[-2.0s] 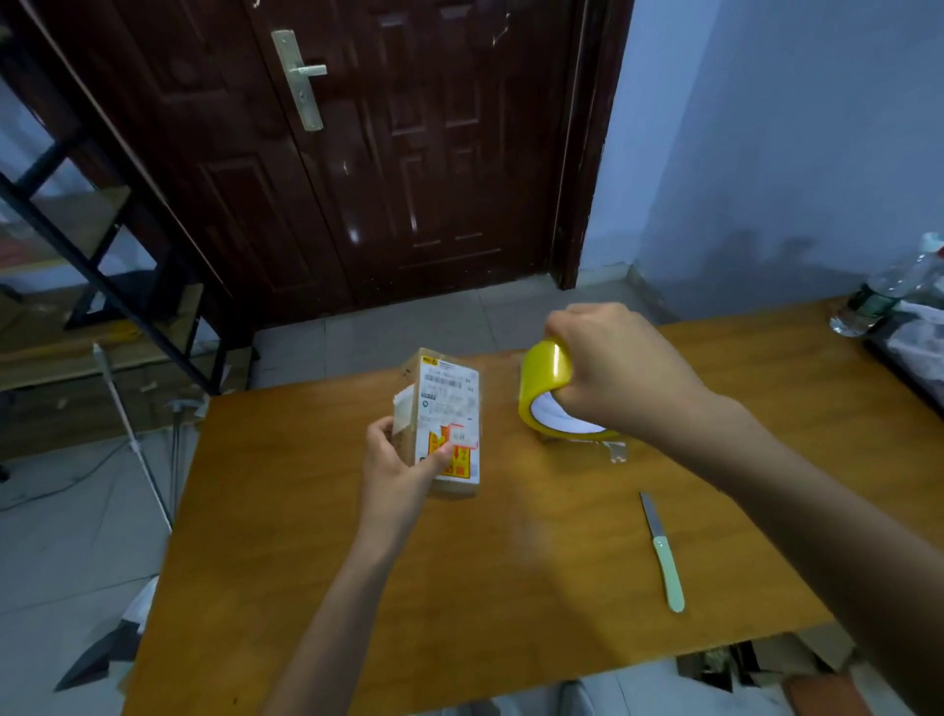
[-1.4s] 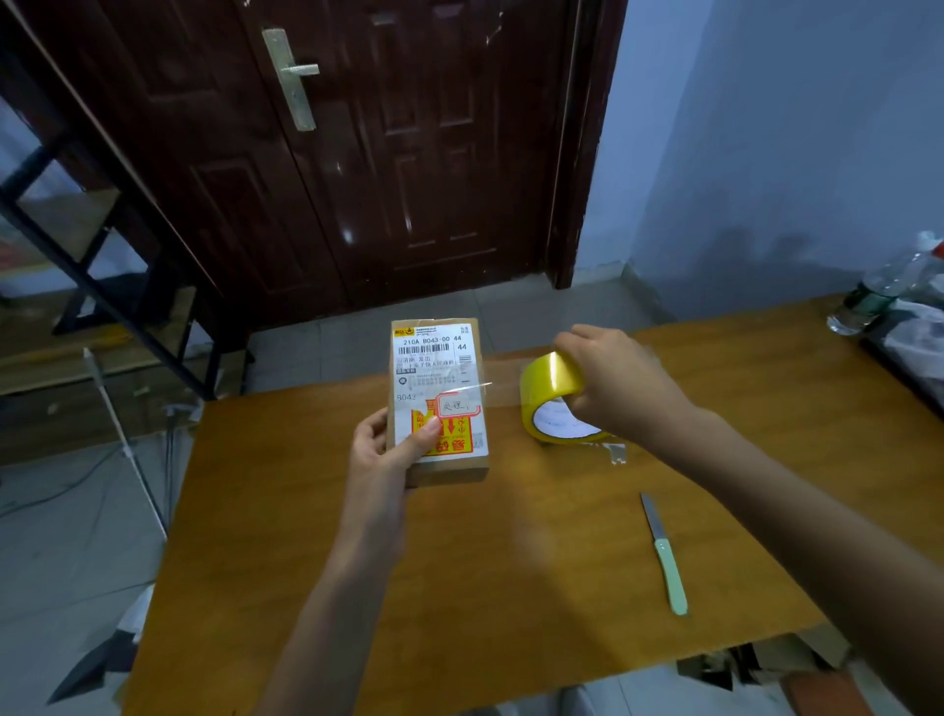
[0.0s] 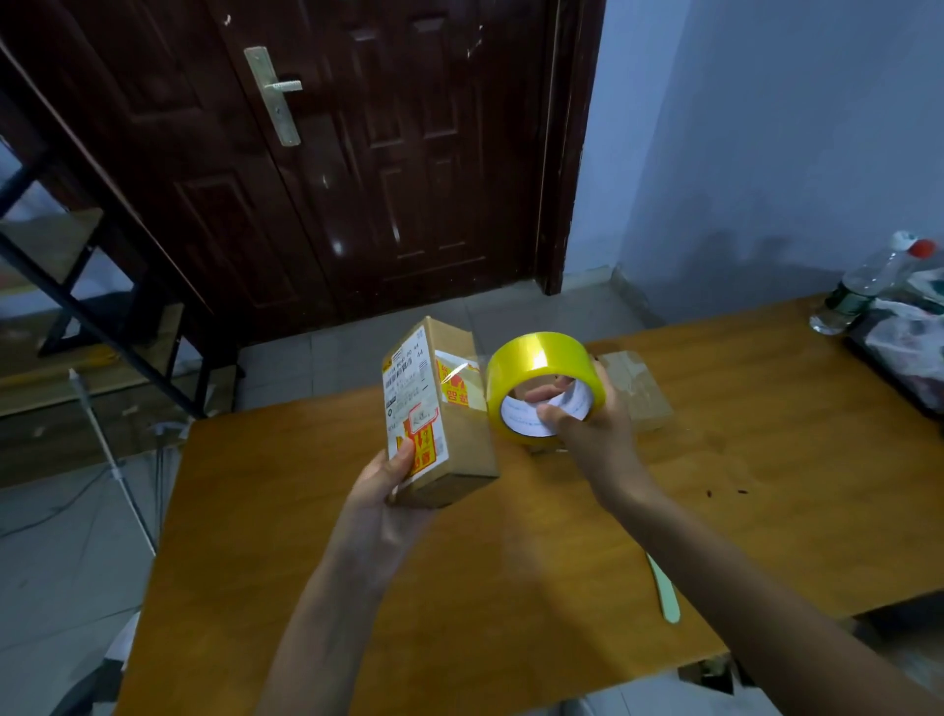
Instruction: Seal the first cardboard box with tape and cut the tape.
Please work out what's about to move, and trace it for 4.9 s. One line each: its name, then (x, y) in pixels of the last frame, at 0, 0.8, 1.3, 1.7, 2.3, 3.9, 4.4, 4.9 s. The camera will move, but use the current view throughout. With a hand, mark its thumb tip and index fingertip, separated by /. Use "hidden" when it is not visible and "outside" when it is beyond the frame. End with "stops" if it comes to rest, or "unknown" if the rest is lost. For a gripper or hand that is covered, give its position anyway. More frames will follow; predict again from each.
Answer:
cardboard box with shipping label: (438, 410) (449, 429) (426, 413) (431, 426) (422, 392) (465, 425) (445, 418) (411, 403)
yellow roll of packing tape: (544, 387) (541, 384) (573, 389) (575, 383) (577, 374) (562, 405) (546, 380) (607, 375)
left hand: (422, 446)/(439, 429) (460, 450)/(451, 456) (428, 444)/(440, 433) (430, 455)/(435, 448) (421, 426)/(434, 415) (415, 411)/(455, 446) (436, 426)/(462, 423) (391, 429)/(417, 413)
right hand: (547, 404)/(549, 384) (565, 379)/(566, 368) (614, 378)/(600, 354) (627, 373)/(610, 338) (621, 373)/(612, 337) (569, 421)/(565, 390) (571, 396)/(576, 346) (641, 374)/(623, 334)

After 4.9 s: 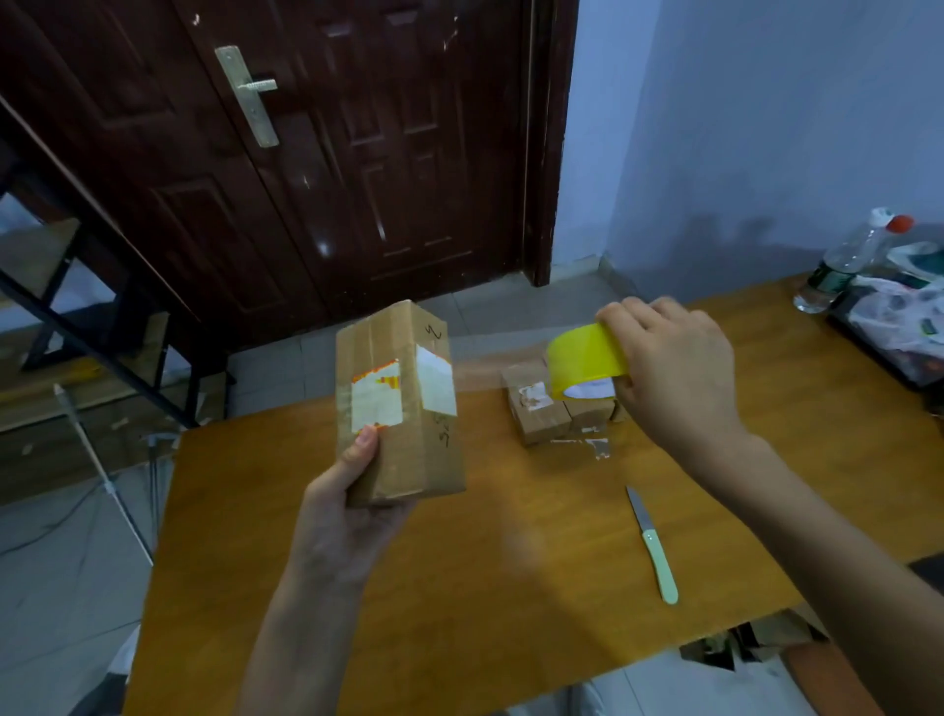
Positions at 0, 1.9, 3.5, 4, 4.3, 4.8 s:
cardboard box with shipping label: (400, 402) (467, 442) (419, 427) (447, 429) (462, 430) (484, 431)
yellow roll of packing tape: (594, 363) (556, 411) (561, 407) (536, 403) (545, 404) (561, 404)
left hand: (380, 428)/(406, 411) (406, 435)/(414, 445) (428, 447)/(432, 424) unknown
right hand: (627, 361)/(608, 322) (549, 438)/(543, 386) (597, 411)/(566, 379) (558, 401)/(531, 383) (533, 399)/(523, 388) (569, 429)/(553, 409)

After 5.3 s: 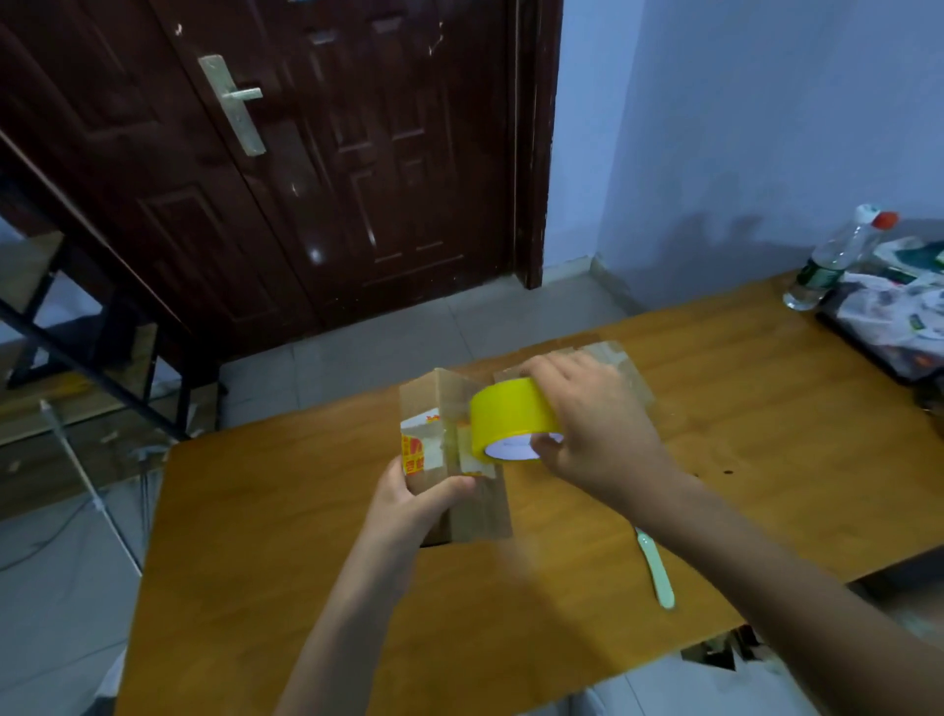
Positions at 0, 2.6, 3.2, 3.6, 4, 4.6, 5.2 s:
cardboard box with shipping label: (453, 458) (409, 483) (416, 547) (430, 566) (431, 559) (368, 572) (367, 579)
yellow roll of packing tape: (521, 419) (551, 446) (556, 513) (563, 535) (567, 539) (607, 514) (605, 486)
left hand: (479, 487)/(456, 455) (356, 488)/(397, 476) (399, 566)/(416, 554) (411, 584)/(384, 566) (470, 580)/(445, 519) (405, 588)/(373, 536) (403, 598)/(372, 539)
right hand: (537, 443)/(526, 390) (596, 442)/(566, 425) (591, 521)/(569, 502) (592, 540)/(566, 519) (593, 557)/(575, 524) (638, 509)/(616, 498) (620, 467)/(603, 458)

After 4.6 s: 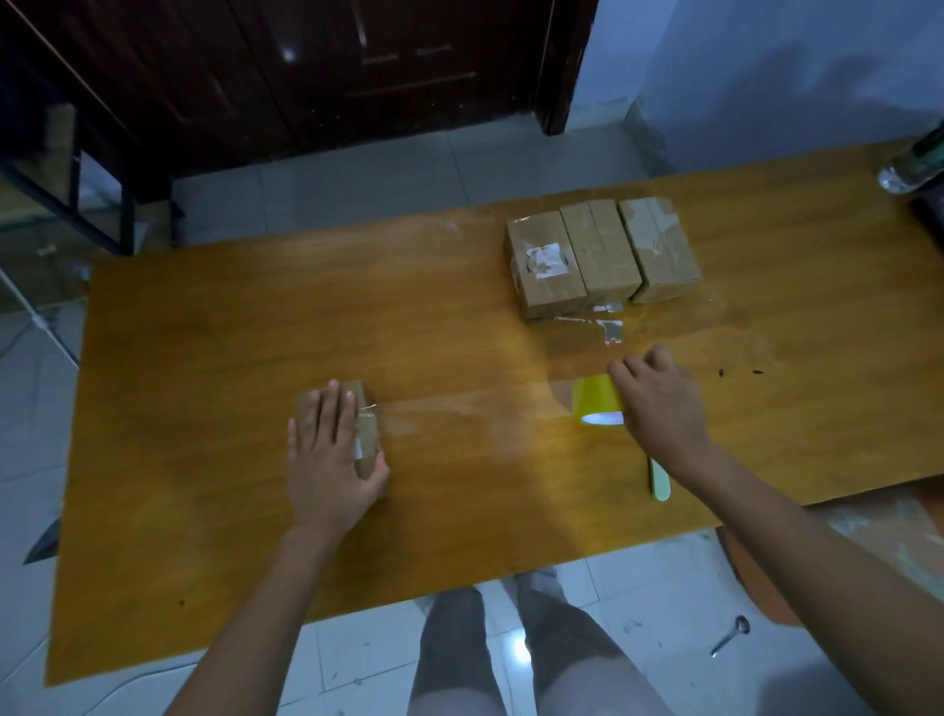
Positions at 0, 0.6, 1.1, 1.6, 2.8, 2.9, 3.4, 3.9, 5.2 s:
cardboard box with shipping label: (339, 434) (337, 441) (336, 442) (338, 443) (341, 455) (342, 455) (342, 456) (342, 457) (338, 407)
yellow roll of packing tape: (605, 399) (610, 372) (601, 391) (559, 397) stops
knife with pale green handle: (655, 461) (655, 461) (655, 461) (655, 461) (393, 465) (393, 469) (391, 467) (395, 463) (525, 484)
left hand: (380, 454)/(346, 396) (377, 464)/(344, 399) (376, 461)/(342, 400) (378, 461)/(343, 400) (349, 414)/(333, 404) (349, 415)/(332, 406) (348, 414)/(332, 402) (348, 414)/(334, 401) (383, 432)/(283, 381)
right hand: (657, 402)/(635, 387) (660, 355)/(641, 341) (648, 390)/(631, 370) (649, 460)/(690, 458) (395, 485)/(402, 494) (392, 488)/(401, 496) (389, 489)/(403, 479) (395, 491)/(407, 473) (522, 477)/(551, 449)

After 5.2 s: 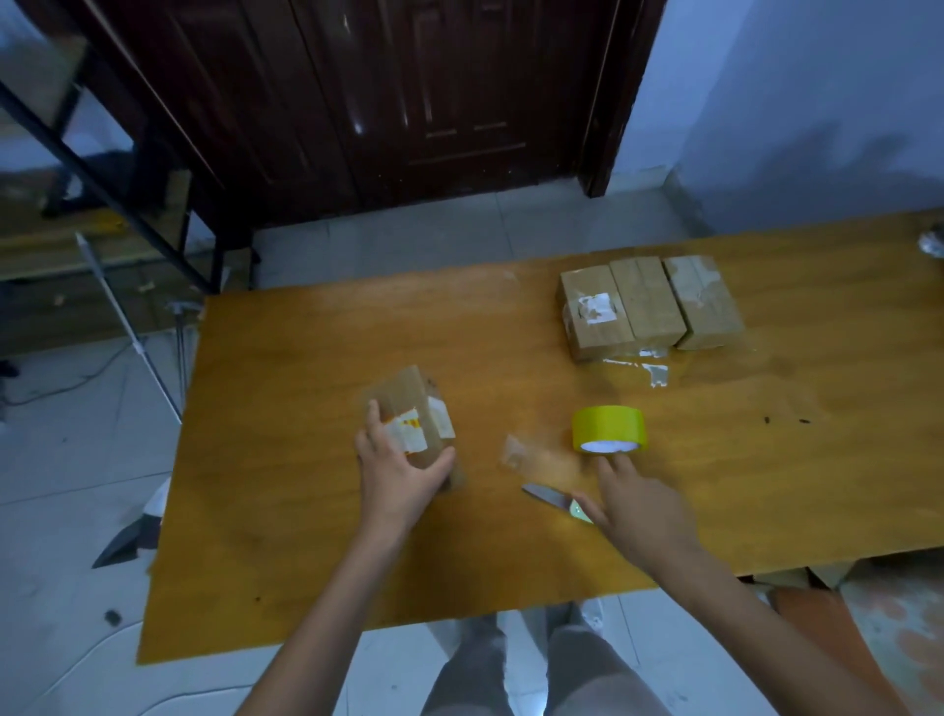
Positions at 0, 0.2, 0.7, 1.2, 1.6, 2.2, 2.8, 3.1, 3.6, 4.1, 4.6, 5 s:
cardboard box with shipping label: (415, 425) (458, 402) (519, 386) (587, 343) (571, 335) (571, 341) (570, 352) (560, 351) (550, 351) (558, 350) (600, 340) (492, 342)
left hand: (452, 449)/(370, 400) (505, 430)/(414, 376) (568, 414)/(476, 364) (587, 345)/(519, 302) (549, 310)/(543, 312) (562, 319)/(540, 317) (522, 325)/(523, 325) (512, 324)/(502, 308) (546, 348)/(517, 347) (535, 335)/(536, 330) (564, 314)/(563, 312) (487, 348)/(469, 336)
right hand: (575, 502)/(602, 478) (476, 426)/(487, 353) (535, 415)/(550, 350) (567, 332)/(580, 324) (572, 306)/(567, 318) (578, 306)/(563, 329) (608, 314)/(603, 367) (602, 321)/(627, 305) (562, 346)/(563, 352) (587, 329)/(575, 371) (623, 302)/(612, 363) (520, 338)/(510, 336)

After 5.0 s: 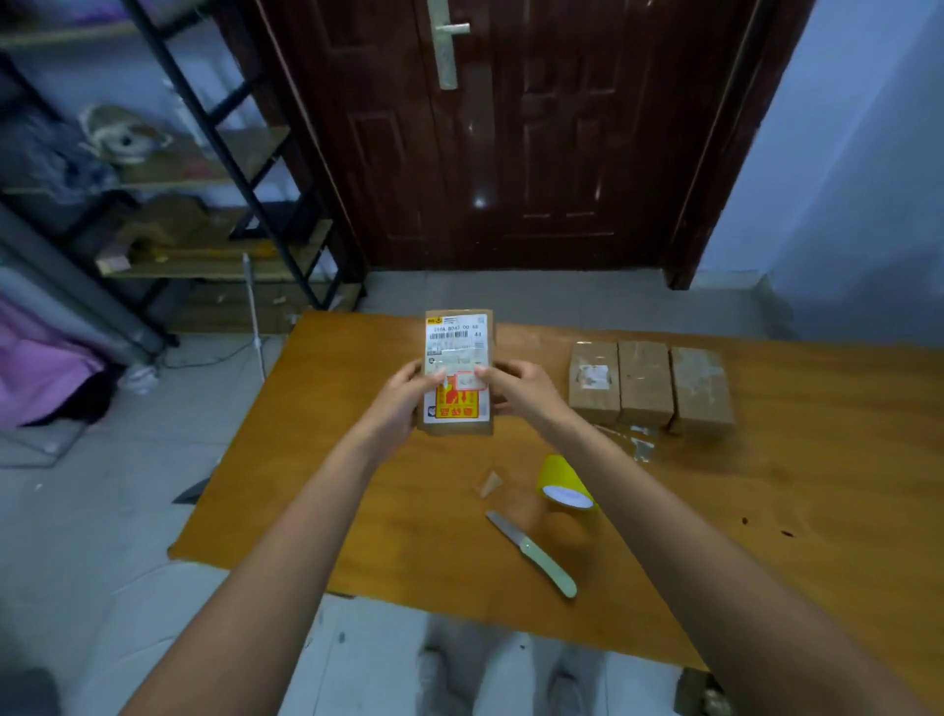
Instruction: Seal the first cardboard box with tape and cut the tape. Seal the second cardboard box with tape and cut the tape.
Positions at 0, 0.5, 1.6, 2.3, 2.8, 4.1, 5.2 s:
cardboard box with shipping label: (457, 371) (284, 385) (280, 349) (324, 352) (304, 341) stops
left hand: (447, 372)/(445, 364) (235, 399)/(241, 389) (225, 345)/(239, 346) (288, 339)/(293, 342) (275, 308)/(281, 307) (559, 409)/(551, 398) (583, 391)/(567, 401)
right hand: (474, 371)/(476, 371) (275, 393)/(300, 383) (256, 340)/(270, 341) (310, 338)/(320, 337) (326, 321)/(349, 322) (652, 438)/(677, 430) (597, 398)/(603, 378)

